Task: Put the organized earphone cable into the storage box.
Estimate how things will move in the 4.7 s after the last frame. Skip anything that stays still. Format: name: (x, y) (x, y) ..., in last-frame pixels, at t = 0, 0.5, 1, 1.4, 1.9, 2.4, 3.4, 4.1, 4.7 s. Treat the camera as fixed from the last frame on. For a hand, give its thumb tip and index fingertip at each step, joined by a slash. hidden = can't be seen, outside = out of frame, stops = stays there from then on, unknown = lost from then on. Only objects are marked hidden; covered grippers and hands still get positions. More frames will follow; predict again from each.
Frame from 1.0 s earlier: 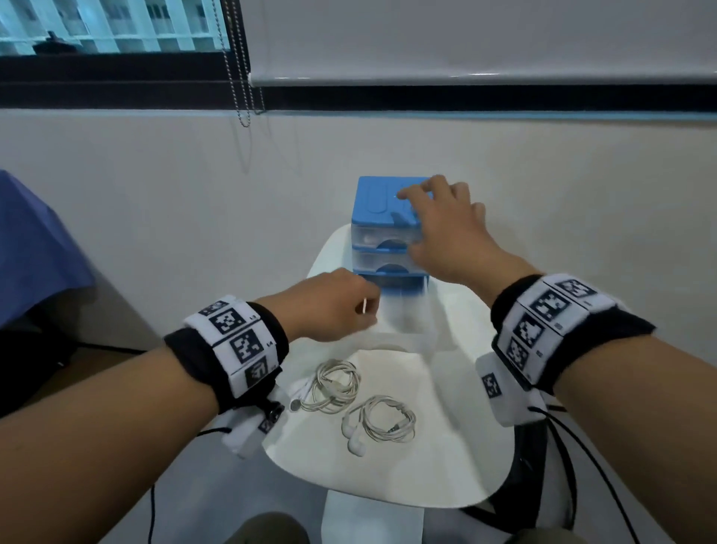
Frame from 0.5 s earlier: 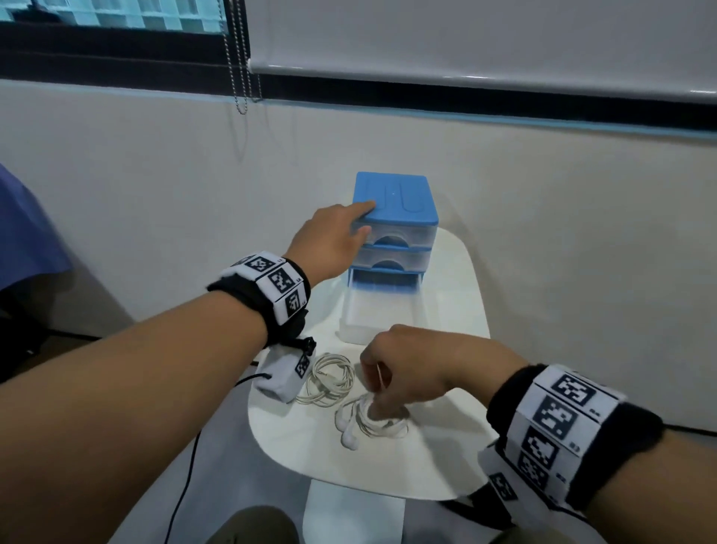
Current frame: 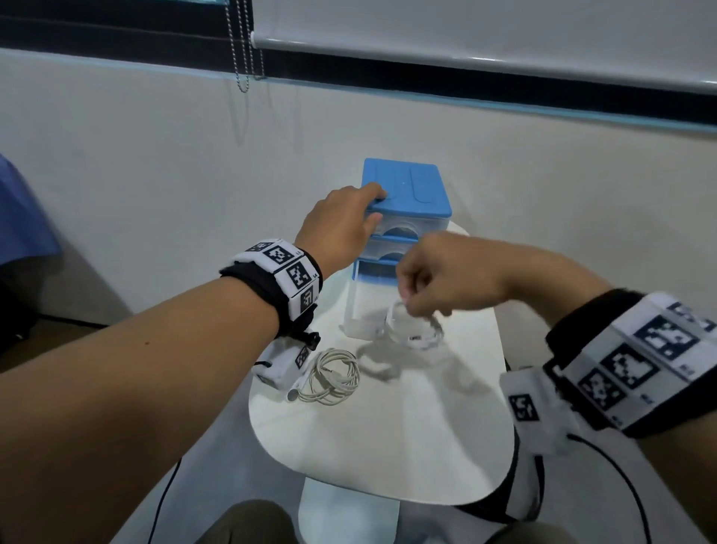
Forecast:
coiled white earphones: (412, 326) (396, 289) (388, 285) (383, 275) (393, 276) (393, 276) (393, 276) hidden hidden
coiled white earphones: (330, 376) (330, 376) (330, 376) (330, 376) (332, 382) (392, 283) (394, 304) hidden hidden
clear plastic drawer: (383, 313) (383, 313) (383, 313) (383, 313) (383, 313) (383, 313) (383, 313) (393, 269) (394, 273)
left hand: (376, 213)/(379, 197) (374, 214)/(381, 196) (374, 214)/(381, 194) (374, 214)/(381, 195) (372, 214)/(382, 195) (373, 216)/(382, 195) (381, 212)/(382, 191) (385, 196)/(392, 185) (382, 197)/(394, 187)
right hand: (411, 306)/(415, 307) (411, 277)/(421, 272) (396, 295)/(407, 303) (397, 285)/(397, 289) (345, 357)/(339, 351) (410, 264)/(412, 266) (452, 294)/(446, 268) (412, 270)/(427, 228) (433, 229)/(438, 193)

